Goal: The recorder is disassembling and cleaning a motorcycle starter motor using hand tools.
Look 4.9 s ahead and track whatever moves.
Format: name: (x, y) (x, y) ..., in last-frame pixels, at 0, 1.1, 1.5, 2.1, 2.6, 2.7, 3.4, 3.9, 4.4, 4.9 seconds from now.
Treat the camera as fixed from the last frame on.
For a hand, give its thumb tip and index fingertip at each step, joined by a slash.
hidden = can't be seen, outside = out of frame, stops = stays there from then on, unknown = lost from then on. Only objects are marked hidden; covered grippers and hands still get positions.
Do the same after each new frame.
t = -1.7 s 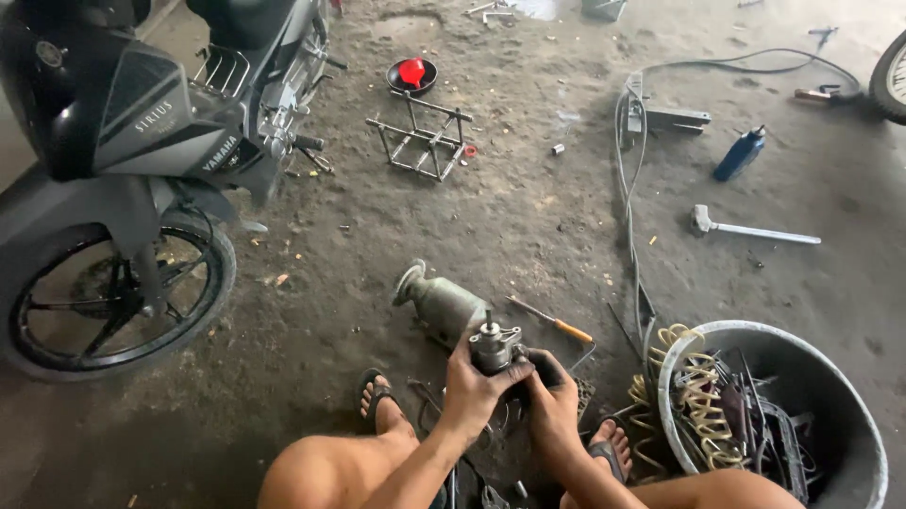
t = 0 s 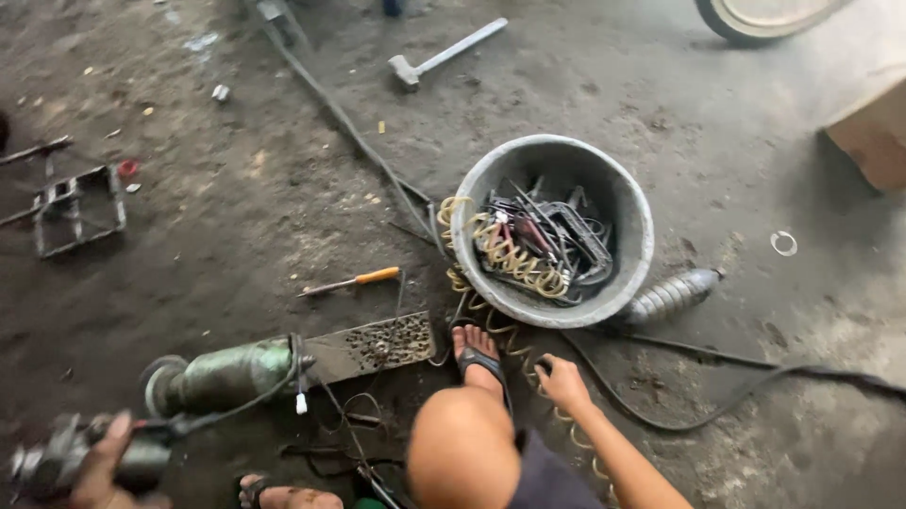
metal starter motor with cable: hidden (119, 468) (102, 470) (52, 491) outside outside outside outside outside outside
long black-handled screwdriver: hidden hidden (424, 449) hidden hidden hidden outside outside outside outside
white plastic wire connector: hidden (235, 391) (219, 387) (134, 443) hidden hidden hidden hidden hidden hidden
right hand: (539, 370)/(539, 365) (454, 304)/(451, 293) (399, 399)/(408, 359) (480, 435)/(494, 364) (592, 354)/(601, 336) (582, 338)/(593, 325) outside outside/(301, 489) outside/(288, 498) (322, 507)/(308, 480)

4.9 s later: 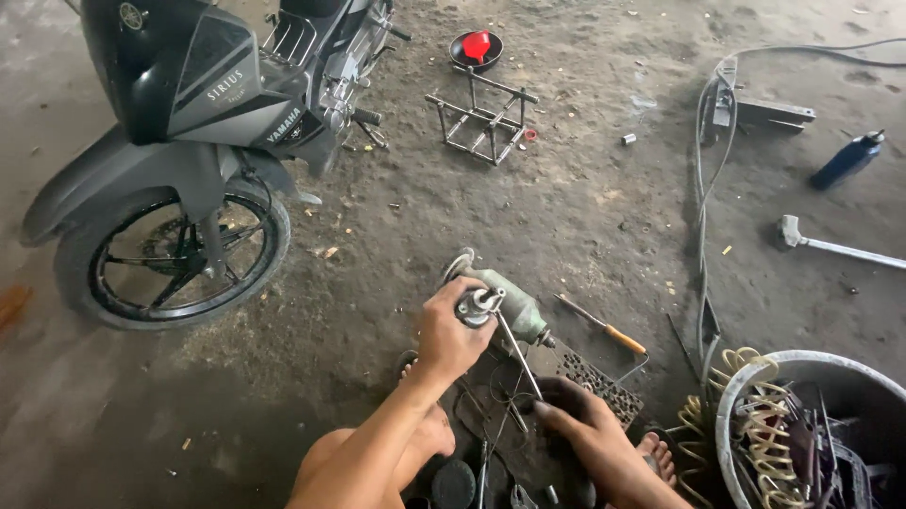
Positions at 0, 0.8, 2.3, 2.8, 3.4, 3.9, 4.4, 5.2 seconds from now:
metal starter motor with cable: (477, 307) (494, 320) stops
left hand: (488, 313)/(485, 292) (506, 323)/(502, 303) (507, 326)/(506, 303) (507, 325)/(505, 303) (506, 323)/(505, 301) (507, 325)/(505, 301) (506, 324)/(501, 300) (510, 329)/(506, 308)
right hand: (545, 414)/(538, 392) (539, 404)/(542, 405) (540, 393)/(534, 397) (539, 392)/(536, 405) (536, 397)/(539, 406) (541, 393)/(531, 397) (536, 396)/(534, 404) (543, 386)/(535, 402)

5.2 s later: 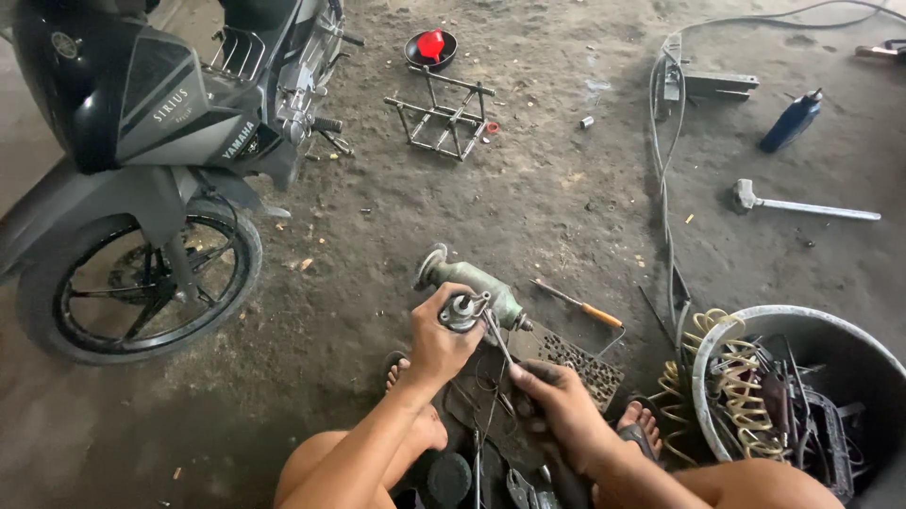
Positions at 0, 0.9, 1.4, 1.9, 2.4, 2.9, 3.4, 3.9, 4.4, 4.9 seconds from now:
metal starter motor with cable: (462, 311) (449, 293) (467, 327) (482, 339) (478, 340) (440, 298) (411, 288) (417, 287) stops
long black-handled screwdriver: (511, 368) (538, 387) (536, 334) (532, 331) (526, 325) (536, 352) (499, 361) stops
white plastic wire connector: hidden hidden (460, 399) (459, 401) (459, 402) (476, 370) (467, 367) (458, 363) (449, 364) (440, 364)
left hand: (480, 319)/(473, 299) (474, 304)/(465, 291) (467, 321)/(482, 306) (494, 336)/(495, 333) (492, 341)/(493, 333) (466, 305)/(452, 292) (437, 291)/(421, 275) (437, 292)/(422, 273) (439, 299)/(427, 280) (438, 301)/(428, 280)
right hand: (519, 371)/(513, 388) (532, 336)/(525, 353) (510, 358)/(509, 343) (509, 352)/(506, 343) (508, 353)/(504, 345) (531, 367)/(535, 338) (517, 402)/(514, 361) (522, 400)/(518, 356) (521, 393)/(519, 371) (518, 392)/(516, 371)

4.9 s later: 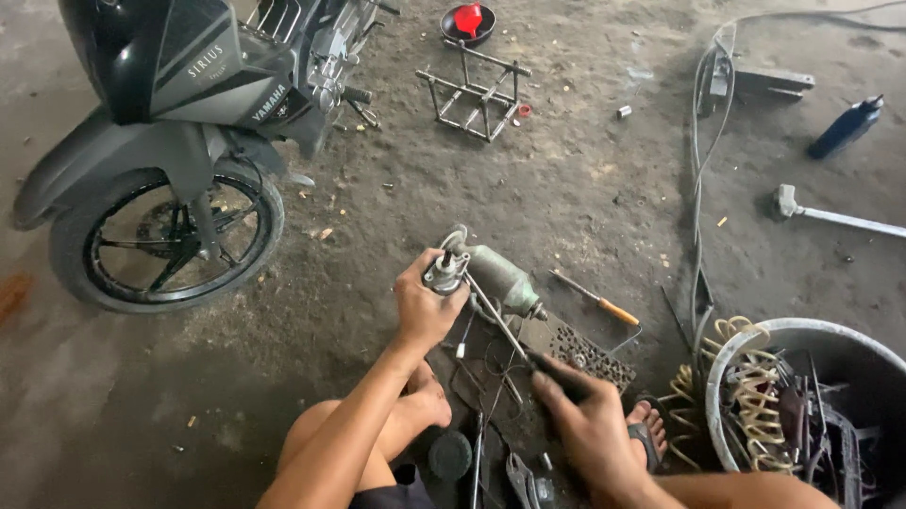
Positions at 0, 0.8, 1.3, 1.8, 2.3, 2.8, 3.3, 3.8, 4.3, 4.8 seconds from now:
metal starter motor with cable: (446, 274) (420, 244) (414, 262) (390, 248) (480, 317) (521, 350) (521, 344) (534, 365) (527, 356) (526, 351)
long black-handled screwdriver: (524, 353) (509, 428) (549, 453) (594, 481) stops
white plastic wire connector: (460, 349) (471, 361) (475, 366) (500, 360) (536, 352) (592, 340) (576, 350) (571, 345) (567, 340) (549, 303)
left hand: (464, 285)/(456, 263) (447, 239)/(437, 237) (427, 230)/(418, 238) (423, 232)/(408, 236) (517, 327)/(514, 316) (551, 376)/(543, 369) (551, 359)/(545, 360) (554, 390)/(552, 380) (550, 378)/(553, 365) (551, 368)/(551, 356)
right hand: (538, 386)/(536, 363) (530, 466)/(537, 447) (494, 334)/(489, 338) (575, 335)/(574, 324) (584, 352)/(582, 320) (579, 362)/(576, 346) (561, 364)/(565, 352) (568, 368)/(579, 361) (573, 332)/(569, 329) (560, 333)/(564, 333)

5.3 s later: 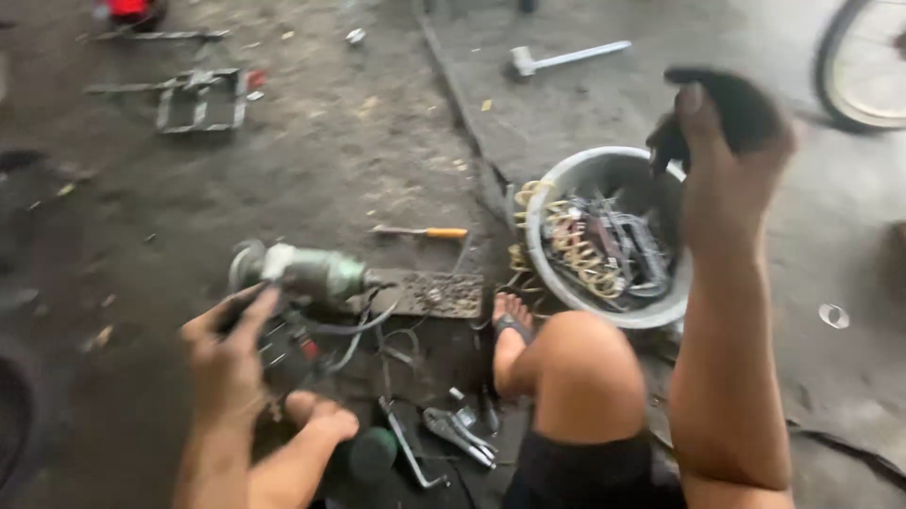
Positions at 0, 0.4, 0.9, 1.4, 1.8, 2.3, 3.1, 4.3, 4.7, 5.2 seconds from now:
metal starter motor with cable: (276, 346) (275, 370) (284, 363) (293, 356) (316, 319) (320, 297) (304, 318) (365, 312) (337, 328) (282, 348)
red-handled cutting pliers: (595, 236) (595, 236) (595, 236) (595, 236) (595, 236) (595, 236) (595, 236) (570, 253) (565, 264) (569, 142)
white plastic wire connector: (278, 262) (317, 260) (339, 238) (360, 219) (370, 111) (304, 180) (285, 203) (371, 176) (328, 240) (275, 306)
metal C-clamp: (637, 254) (637, 254) (637, 254) (655, 255) (644, 254) (607, 255) stops
left hand: (261, 298)/(262, 295) (266, 329)/(263, 315) unknown
right hand: (675, 110)/(670, 83) (607, 390)/(614, 390) (560, 415)/(560, 411) (653, 297)/(672, 285) (637, 290)/(667, 281) (544, 291)/(545, 273) (495, 346)/(493, 335) (558, 246)/(577, 254) (577, 252)/(581, 278) (580, 226)/(574, 182)

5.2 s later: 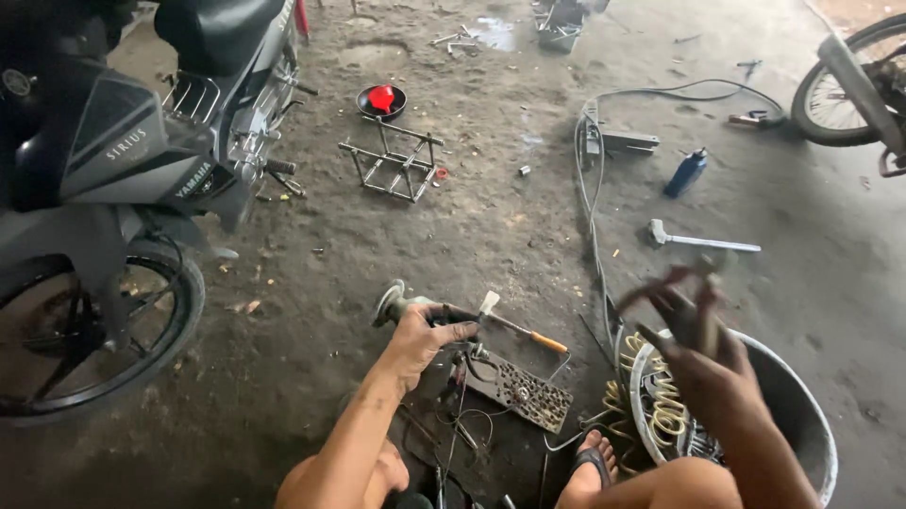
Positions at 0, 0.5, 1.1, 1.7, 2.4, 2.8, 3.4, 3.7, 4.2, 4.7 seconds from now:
metal starter motor with cable: (432, 346) (410, 345) (418, 353) (424, 356) (424, 357) (431, 368) (456, 377) (459, 370) (447, 366) (450, 372)
red-handled cutting pliers: (687, 290) (478, 377) (481, 374) (479, 383) (477, 385) (517, 362) (516, 349) (540, 334) (545, 327) (537, 335)
white plastic wire connector: (490, 303) (451, 316) (473, 314) (484, 327) (599, 239) stops
left hand: (472, 332)/(475, 323) (443, 343)/(446, 332) (447, 356)/(449, 347) (447, 362)/(451, 353) (447, 362)/(450, 352) (452, 385)/(464, 364) (485, 396)/(481, 381) (489, 384)/(489, 375) (483, 373)/(486, 366) (483, 392)/(481, 376)
right hand: (679, 356)/(682, 323) (487, 421)/(479, 390) (486, 412)/(479, 390) (471, 411)/(472, 400) (470, 409)/(467, 395) (490, 391)/(491, 385) (490, 379)/(509, 387) (502, 344)/(514, 365) (513, 345)/(521, 361) (510, 355)/(512, 361)

